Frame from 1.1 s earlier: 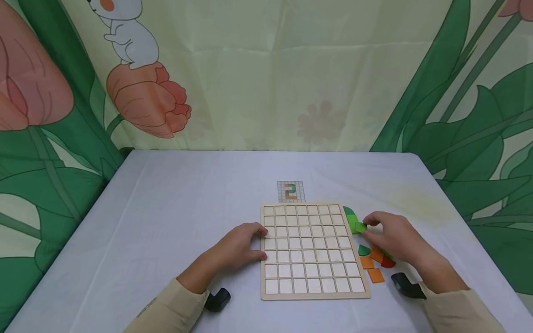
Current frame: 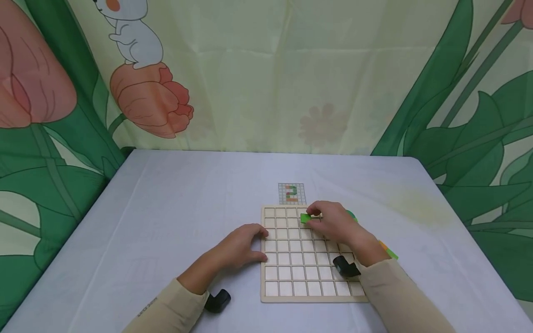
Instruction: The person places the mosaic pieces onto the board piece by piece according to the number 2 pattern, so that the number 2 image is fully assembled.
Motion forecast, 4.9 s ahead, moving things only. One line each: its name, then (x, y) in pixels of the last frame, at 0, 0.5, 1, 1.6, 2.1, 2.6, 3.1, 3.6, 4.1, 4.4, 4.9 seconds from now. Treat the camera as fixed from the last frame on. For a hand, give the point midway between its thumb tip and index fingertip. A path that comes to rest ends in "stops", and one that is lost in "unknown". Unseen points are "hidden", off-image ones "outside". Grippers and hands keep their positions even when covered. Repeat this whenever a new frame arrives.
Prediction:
light green square tile: (306, 218) (299, 221) (296, 220) stops
right hand: (311, 218) (304, 221) (299, 221) (295, 223) (297, 222) (298, 222) (321, 221) (352, 218) (357, 221) (355, 219) (354, 217)

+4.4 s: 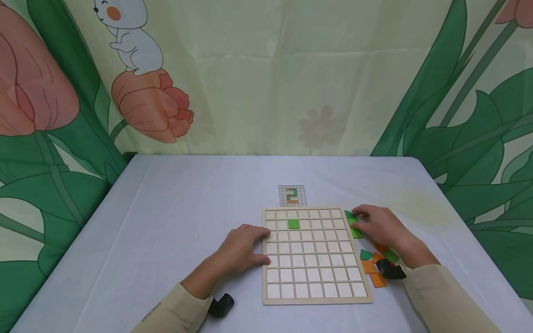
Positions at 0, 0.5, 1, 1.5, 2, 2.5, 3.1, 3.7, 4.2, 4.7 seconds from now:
light green square tile: (353, 222) (353, 222) (354, 221) (358, 219) (360, 219) (361, 219) (354, 215) (330, 216) (314, 219) (307, 222)
right hand: (356, 219) (354, 218) (355, 219) (363, 220) (365, 220) (367, 220) (359, 213) (335, 214) (318, 216) (311, 219)

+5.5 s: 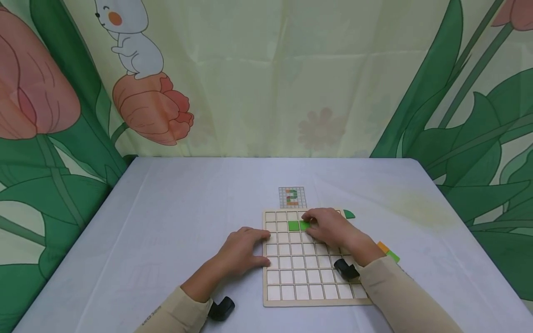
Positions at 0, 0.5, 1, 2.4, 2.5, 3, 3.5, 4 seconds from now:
right hand: (308, 224) (316, 217) (345, 206) (354, 214) stops

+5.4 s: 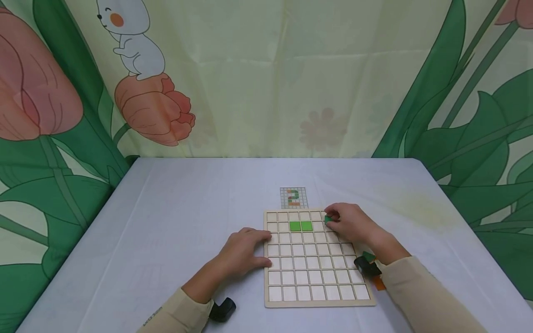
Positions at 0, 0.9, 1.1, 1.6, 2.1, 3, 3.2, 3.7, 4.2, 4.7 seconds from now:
dark green quarter-circle tile: (329, 219) (320, 223) stops
right hand: (331, 218) (321, 222) (320, 223) (320, 224) (320, 224) (332, 218) (340, 219) (359, 226) (364, 235) (365, 236)

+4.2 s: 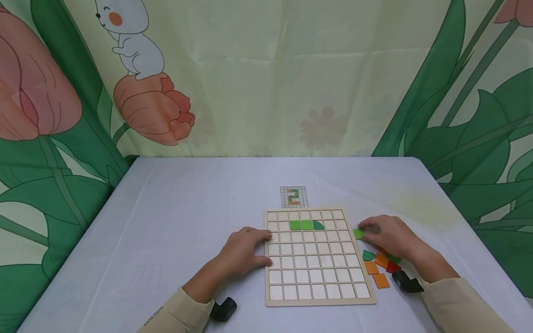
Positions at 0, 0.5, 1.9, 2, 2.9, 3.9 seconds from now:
light green square tile: (359, 234) (359, 234) (342, 232) (340, 232) (326, 234) (322, 235)
right hand: (364, 234) (364, 235) (348, 234) (345, 234) (332, 235) (328, 235)

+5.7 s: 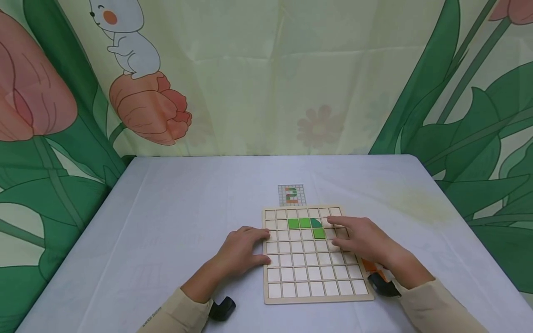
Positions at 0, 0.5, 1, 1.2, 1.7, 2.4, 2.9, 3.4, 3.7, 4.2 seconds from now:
dark green quarter-circle tile: (365, 252) (365, 252) (365, 252) (365, 252) (362, 244) (361, 239) (361, 238) (361, 237) (361, 235) (351, 232)
right hand: (333, 231) (356, 239) (364, 244) (365, 245) (365, 246) (361, 243) (361, 241) (362, 241) (362, 238) (351, 236)

